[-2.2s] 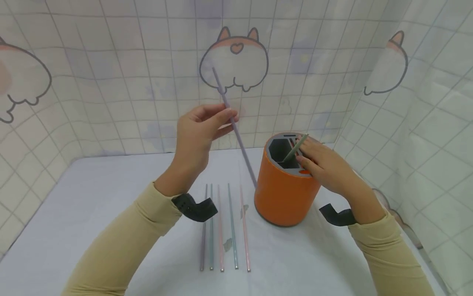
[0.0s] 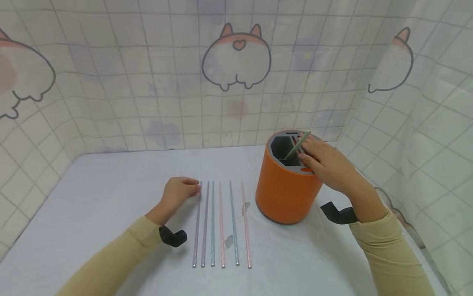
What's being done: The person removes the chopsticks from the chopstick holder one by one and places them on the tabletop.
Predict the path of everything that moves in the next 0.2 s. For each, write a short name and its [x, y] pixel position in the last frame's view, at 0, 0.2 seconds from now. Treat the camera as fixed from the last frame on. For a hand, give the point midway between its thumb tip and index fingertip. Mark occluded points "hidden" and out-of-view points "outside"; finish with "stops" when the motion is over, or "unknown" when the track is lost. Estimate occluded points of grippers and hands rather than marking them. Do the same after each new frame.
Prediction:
left hand: [202, 183] [216, 166]

